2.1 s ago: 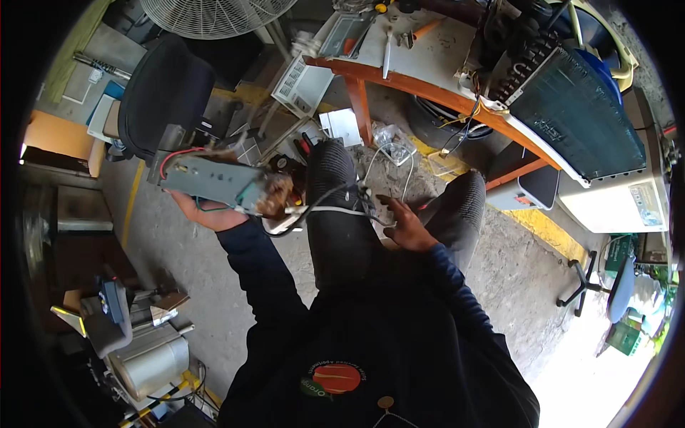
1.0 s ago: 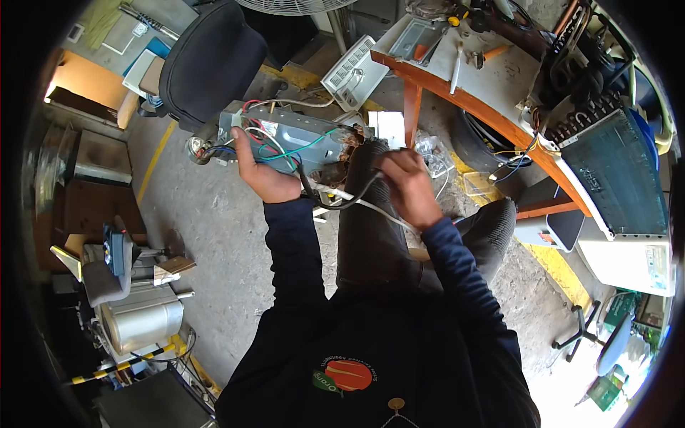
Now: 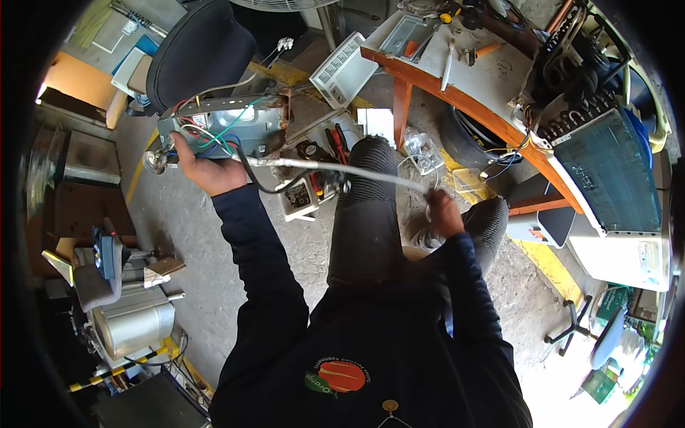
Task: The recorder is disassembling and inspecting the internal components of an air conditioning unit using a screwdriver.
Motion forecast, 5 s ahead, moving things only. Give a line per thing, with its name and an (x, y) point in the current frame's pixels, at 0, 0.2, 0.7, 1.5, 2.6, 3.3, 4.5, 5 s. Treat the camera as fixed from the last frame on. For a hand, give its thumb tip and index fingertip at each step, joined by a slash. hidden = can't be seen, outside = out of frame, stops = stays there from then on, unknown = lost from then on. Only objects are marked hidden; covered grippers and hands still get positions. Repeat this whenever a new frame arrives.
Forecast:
grey metal control box with cables: (228, 128) (207, 146) (205, 187) (293, 185) (288, 188) (296, 180) stops
orange-handled tool: (486, 50) (486, 50) (486, 50) (486, 50) (486, 50) (486, 50) (391, 12) (397, 30)
left hand: (172, 139)/(182, 118) (158, 164)/(165, 144) (176, 170)/(187, 162) (271, 143)/(275, 143) (276, 143)/(268, 138) (380, 170)/(377, 158) (410, 24)/(419, 32) (396, 39)/(380, 38)
right hand: (422, 202)/(422, 199) (424, 145)/(422, 141) (363, 202)/(361, 194) (453, 242)/(453, 235) (444, 220)/(444, 214) (435, 215)/(436, 208) (440, 226)/(439, 223) (434, 219)/(435, 217)

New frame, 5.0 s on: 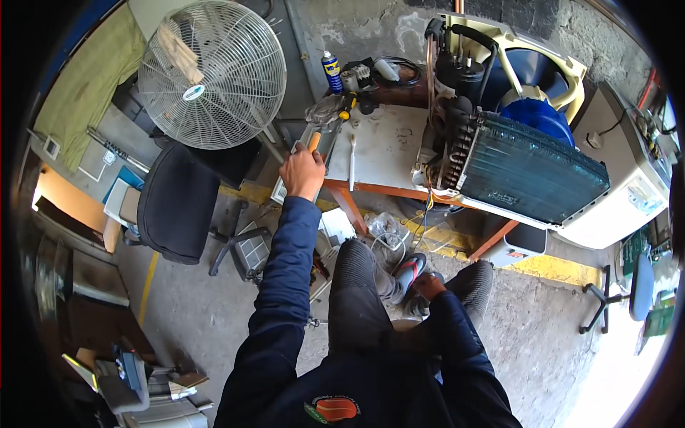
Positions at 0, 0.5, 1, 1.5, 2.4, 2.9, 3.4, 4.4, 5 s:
long white brush: (352, 165) (355, 145) (331, 133) (326, 149) stops
left hand: (315, 153)/(303, 156) (353, 156)/(344, 160) (323, 147)/(317, 147) (359, 125)/(355, 119) (332, 97)/(327, 96) (406, 163)/(405, 164) (424, 166)/(417, 167) (418, 161)/(418, 161) (421, 129)/(419, 148)
right hand: (413, 286)/(415, 284) (414, 286)/(416, 283) (412, 286)/(414, 282) (411, 286)/(413, 283) (402, 294)/(403, 290) (451, 264)/(451, 259) (485, 218)/(477, 213) (490, 211)/(485, 217) (486, 218)/(478, 206)

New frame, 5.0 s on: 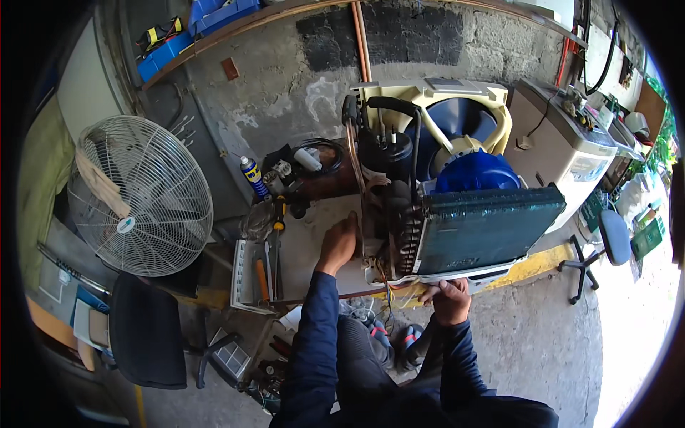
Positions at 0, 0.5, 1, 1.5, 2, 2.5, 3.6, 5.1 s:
opened air conditioner unit: (447, 182) (444, 161) (444, 177) (412, 207) (401, 198) (414, 202) (418, 232) (418, 232)
left hand: (353, 215)/(356, 231) (363, 189)/(376, 198) (377, 221)/(391, 227) (375, 286)/(388, 287) (399, 287)/(402, 292) (386, 303)/(390, 302) (354, 310)/(364, 309) (416, 328)/(430, 331)
right hand: (443, 281)/(431, 273) (447, 253)/(444, 252) (479, 275)/(476, 261) (505, 280)/(497, 258) (499, 244)/(493, 228) (487, 261)/(482, 253) (494, 312)/(476, 308) (439, 346)/(443, 343)

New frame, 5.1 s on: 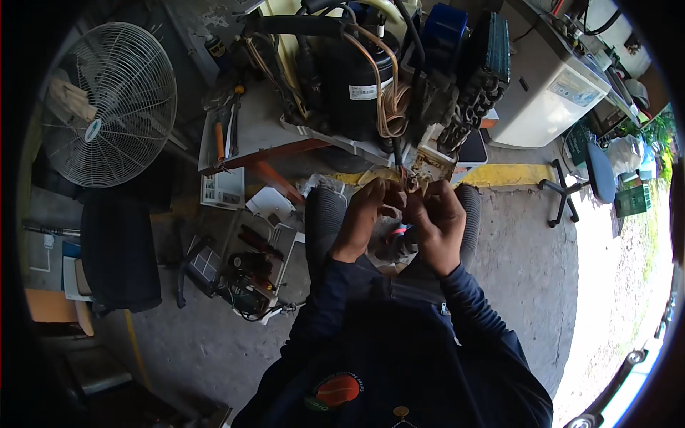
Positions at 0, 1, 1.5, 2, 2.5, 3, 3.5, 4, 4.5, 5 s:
left hand: (387, 184)/(403, 191) (291, 203)/(325, 192) (324, 221)/(353, 214) (304, 230)/(321, 209) (221, 237)/(220, 238) (225, 250)/(225, 252) (196, 154)/(198, 153) (212, 216)/(215, 216) (227, 245)/(228, 246) (229, 260)/(232, 264)
right hand: (413, 202)/(418, 200) (420, 236)/(418, 225) (342, 277)/(340, 253) (317, 252)/(324, 233) (401, 256)/(394, 252) (416, 260)/(423, 258) (413, 257)/(419, 253) (422, 261)/(426, 254) (417, 256)/(424, 252) (427, 253)/(432, 250)

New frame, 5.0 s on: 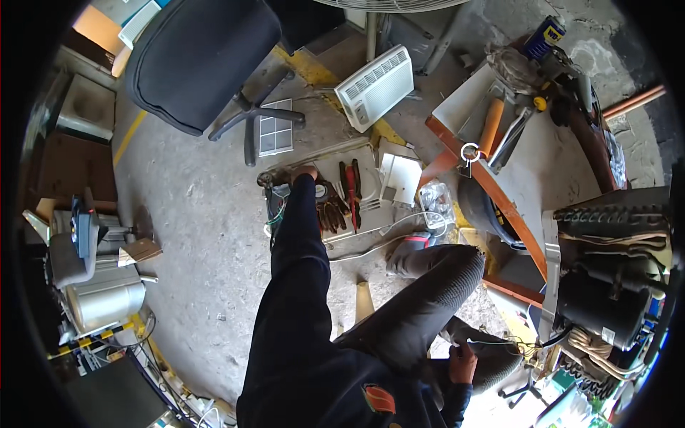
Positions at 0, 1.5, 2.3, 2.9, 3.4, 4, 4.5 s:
dirty white rag: hidden (323, 187) (445, 310) (439, 317) (434, 323) (558, 352) (552, 324)
left hand: (303, 158)/(300, 163) (316, 165)/(339, 164) (391, 242)/(389, 244) (424, 212)/(420, 214) (401, 234)/(404, 232) (526, 333)/(530, 321) (526, 306)/(539, 296)
right hand: (451, 349)/(455, 350) (439, 345)/(445, 335) (434, 320)/(436, 307) (398, 306)/(401, 301) (425, 334)/(423, 327) (539, 361)/(560, 359) (532, 331)/(553, 330)

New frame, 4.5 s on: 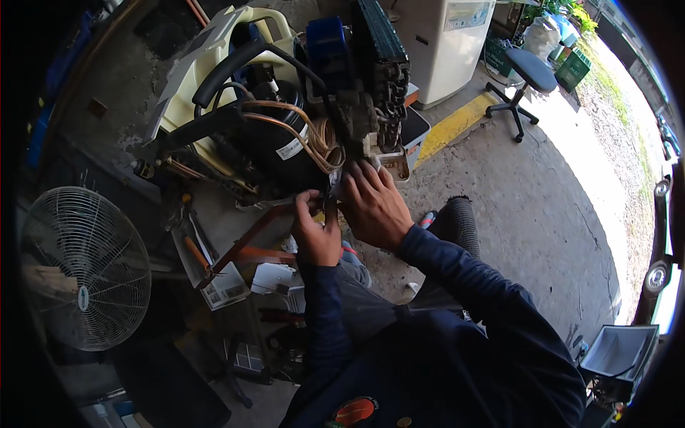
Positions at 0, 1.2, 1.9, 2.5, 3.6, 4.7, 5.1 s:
dirty white rag: (342, 178) (409, 238) (427, 222) (343, 187) (427, 157) (401, 155) (407, 162)
left hand: (331, 208)/(318, 198) (379, 194)/(359, 163) (359, 208)/(347, 197) (350, 214)/(347, 218) (343, 195)/(343, 212) (343, 194)/(344, 210) (344, 189)/(351, 203)
right hand: (349, 201)/(349, 174) (411, 251)/(408, 244) (423, 237)/(420, 225) (365, 196)/(355, 176) (390, 182)/(375, 169) (395, 182)/(386, 152) (408, 188)/(401, 166)

